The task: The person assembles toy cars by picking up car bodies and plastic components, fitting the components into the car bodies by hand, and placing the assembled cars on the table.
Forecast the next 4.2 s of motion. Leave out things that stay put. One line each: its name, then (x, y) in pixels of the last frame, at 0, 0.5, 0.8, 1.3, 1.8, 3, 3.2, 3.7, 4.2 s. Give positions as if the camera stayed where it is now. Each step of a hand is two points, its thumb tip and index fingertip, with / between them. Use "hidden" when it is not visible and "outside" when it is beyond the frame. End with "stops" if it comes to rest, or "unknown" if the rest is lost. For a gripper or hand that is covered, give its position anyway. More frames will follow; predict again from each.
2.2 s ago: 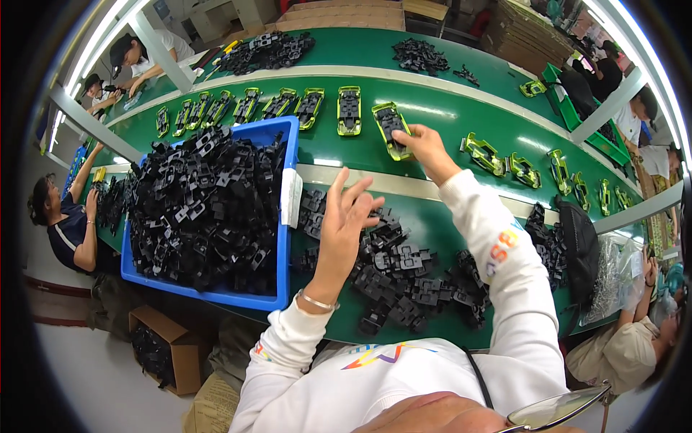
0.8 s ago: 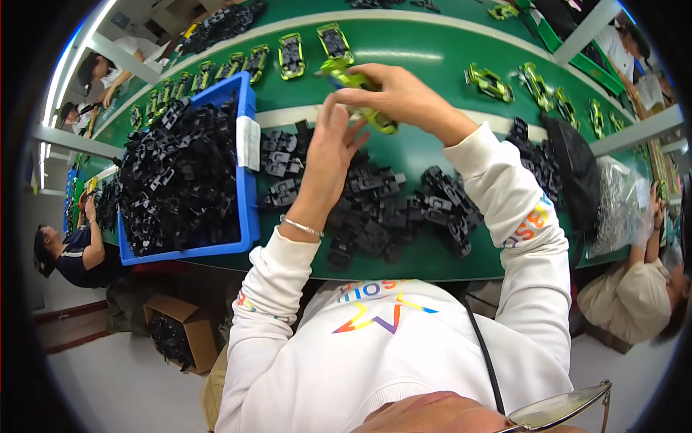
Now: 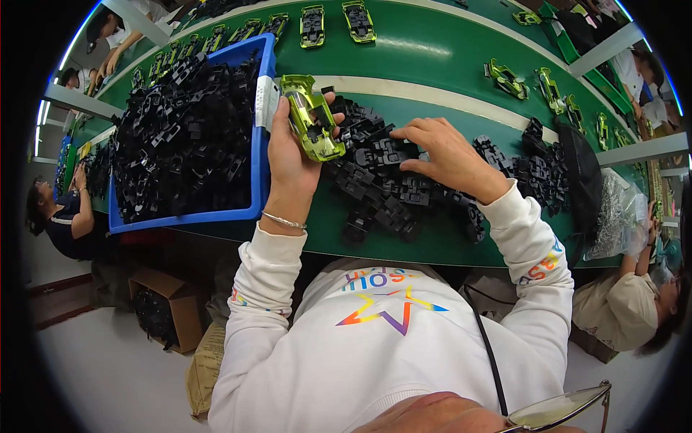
green toy car body: (310, 117) (334, 116) (336, 108) (337, 108) (351, 107) (354, 115) (360, 118) (363, 133) (351, 121)
black plastic car interior piece: (387, 153) (359, 110) (346, 105) (341, 104) (350, 106) (350, 111) (352, 114) (354, 126) (353, 125)
left hand: (279, 101)/(310, 88) (290, 96)/(336, 79) (293, 96)/(343, 79) (295, 96)/(347, 82) (352, 99)/(354, 84) (353, 106)/(336, 67) (355, 110)/(340, 69) (356, 116)/(352, 83) (307, 96)/(328, 76)
right hand: (408, 167)/(398, 134) (380, 147)/(391, 108) (349, 139)/(363, 96) (348, 139)/(357, 87) (372, 143)/(366, 97) (373, 92)/(365, 77) (369, 103)/(350, 107) (366, 112)/(351, 126) (366, 169)/(357, 121)

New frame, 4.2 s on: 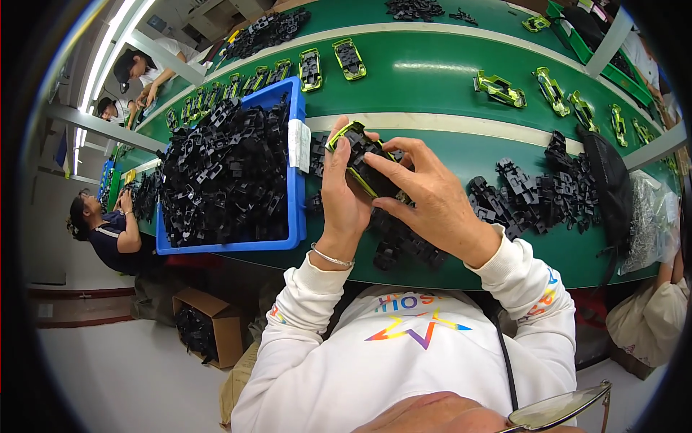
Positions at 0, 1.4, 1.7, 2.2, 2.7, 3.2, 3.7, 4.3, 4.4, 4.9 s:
green toy car body: (362, 162) (342, 167) (344, 162) (340, 166) (348, 171) (352, 171) (353, 173) (349, 174) (352, 177) (357, 166)
black plastic car interior piece: (371, 162) (352, 166) (352, 159) (340, 161) (345, 165) (350, 166) (352, 169) (348, 168) (351, 172) (353, 159)
left hand: (328, 140)/(347, 118) (339, 146)/(340, 125) (333, 134)/(339, 117) (312, 132)/(326, 112) (332, 167)/(346, 125) (353, 170)/(342, 128) (325, 153)/(357, 131) (323, 156)/(358, 140) (334, 157)/(357, 140) (352, 157)/(344, 120)
right hand: (386, 202)/(372, 160) (382, 200)/(359, 170) (380, 190)/(355, 158) (350, 179)/(354, 146) (356, 182)/(361, 186) (361, 183)/(365, 182) (376, 202)/(357, 157) (376, 204)/(358, 160) (376, 203)/(358, 159) (369, 166)/(368, 167)

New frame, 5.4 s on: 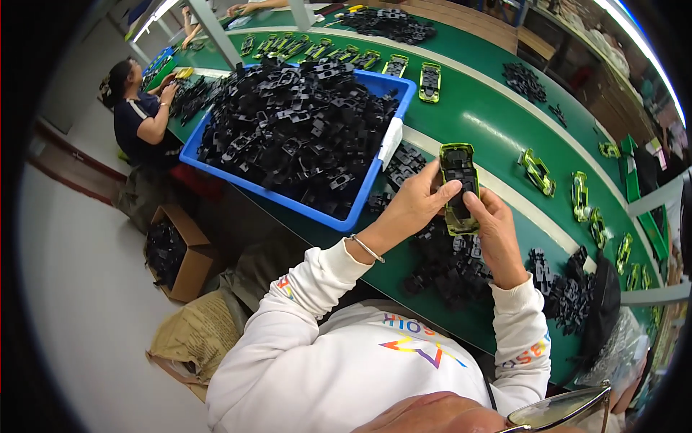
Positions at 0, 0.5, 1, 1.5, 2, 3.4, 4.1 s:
green toy car body: (460, 188) (456, 178) (452, 155) (469, 94) (463, 93) stops
green toy car body: (537, 173) (537, 173) (537, 173) (537, 173) (537, 173) (387, 191) (412, 187)
black plastic car interior piece: (460, 182) (456, 170) (452, 148) (470, 92) (464, 92) stops
black plastic car interior piece: hidden hidden hidden hidden hidden (455, 207) (471, 215)
left hand: (457, 186)/(455, 173) (462, 183)/(457, 169) (459, 167)/(451, 159) (426, 188)/(423, 161) (423, 186)/(424, 164) (370, 170)/(399, 169) (397, 170)/(417, 171)
right hand: (466, 195)/(458, 192) (465, 198)/(458, 193) (464, 175)/(456, 177) (471, 101)/(467, 112) (464, 103)/(471, 116) (468, 224)/(469, 200) (479, 224)/(481, 212)

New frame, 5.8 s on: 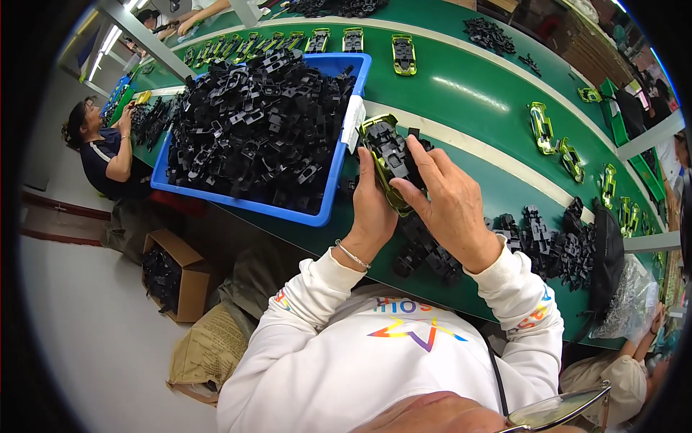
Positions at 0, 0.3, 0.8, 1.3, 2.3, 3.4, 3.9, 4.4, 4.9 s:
green toy car body: (388, 165) (386, 166) (398, 162) (403, 167) (452, 179) (435, 53) (430, 60) stops
green toy car body: (542, 128) (542, 128) (542, 128) (542, 128) (542, 128) (542, 128) (527, 105) (463, 152) (370, 162)
black plastic car interior piece: (395, 156) (391, 159) (403, 158) (406, 162) (455, 172) (435, 50) (430, 59) stops
left hand: (358, 152)/(396, 140) (359, 153)/(398, 145) (368, 158)/(410, 155) (391, 157)/(400, 140) (428, 161)/(424, 150) (397, 169)/(401, 154) (395, 167)/(398, 152) (418, 153)/(419, 136) (340, 158)/(358, 141)
right hand: (397, 185)/(413, 141) (397, 190)/(406, 144) (411, 200)/(413, 159) (417, 181)/(421, 151) (431, 176)/(425, 179) (435, 63)/(447, 75) (504, 109)/(526, 95) (428, 142)/(426, 122) (443, 178)/(439, 163)

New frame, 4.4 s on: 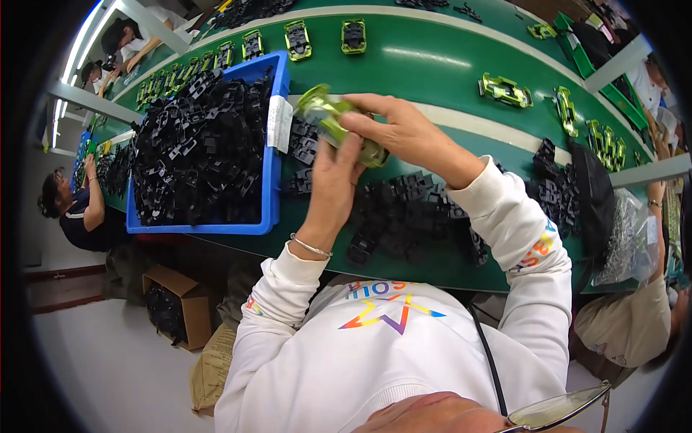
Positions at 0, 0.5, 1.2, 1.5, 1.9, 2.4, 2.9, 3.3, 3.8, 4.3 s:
green toy car body: (341, 127) (272, 160) (321, 149) (326, 148) (307, 153) (301, 150) (313, 152) (311, 155) (313, 155) (321, 163)
black plastic car interior piece: hidden (364, 160) (438, 147) (435, 130) (321, 141) (309, 140) (318, 144) (317, 147) (316, 147) (322, 154)
left hand: (342, 133)/(344, 114) (263, 162)/(283, 137) (309, 149)/(325, 135) (306, 142)/(329, 124) (284, 144)/(321, 120) (286, 145)/(321, 122) (295, 147)/(330, 125) (303, 148)/(330, 125) (306, 153)/(330, 134) (328, 159)/(336, 139)
right hand: (347, 120)/(349, 97) (385, 150)/(377, 136) (456, 160)/(458, 140) (450, 148)/(451, 122) (344, 170)/(353, 129) (325, 169)/(335, 120) (342, 176)/(339, 131) (344, 179)/(339, 130) (345, 186)/(339, 139) (349, 190)/(343, 147)

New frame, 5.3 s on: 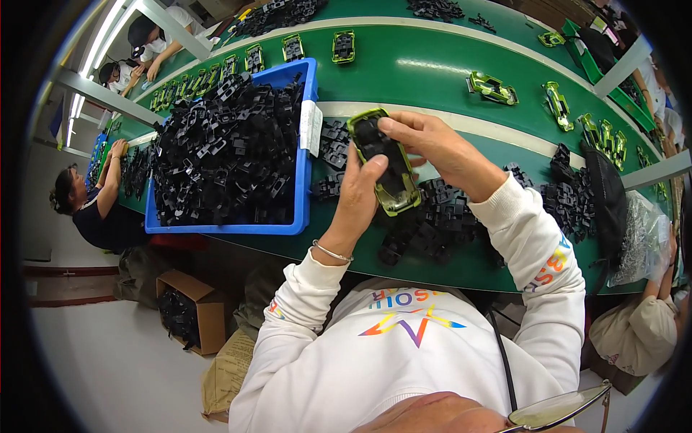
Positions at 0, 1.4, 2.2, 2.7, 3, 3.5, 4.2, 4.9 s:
green toy car body: (383, 160) (383, 121) (377, 41) (368, 41) stops
green toy car body: (492, 89) (492, 89) (492, 89) (492, 89) (467, 83) (365, 147) (329, 168) (350, 157)
black plastic car interior piece: (379, 150) (379, 115) (376, 39) (368, 40) stops
black plastic car interior piece: hidden hidden (398, 134) (398, 134) (398, 134) (416, 136) (439, 138) (409, 125)
left hand: (384, 160)/(381, 131) (385, 130)/(382, 118) (353, 163)/(344, 133) (361, 163)/(360, 140) (392, 165)/(397, 143) (364, 148)/(373, 134) (311, 165)/(333, 147) (327, 151)/(348, 137)
right hand: (381, 130)/(376, 133) (397, 129)/(393, 139) (389, 45)/(395, 56) (453, 79)/(454, 57) (467, 90)/(472, 73) (380, 139)/(376, 137) (449, 151)/(451, 136) (429, 133)/(421, 118)

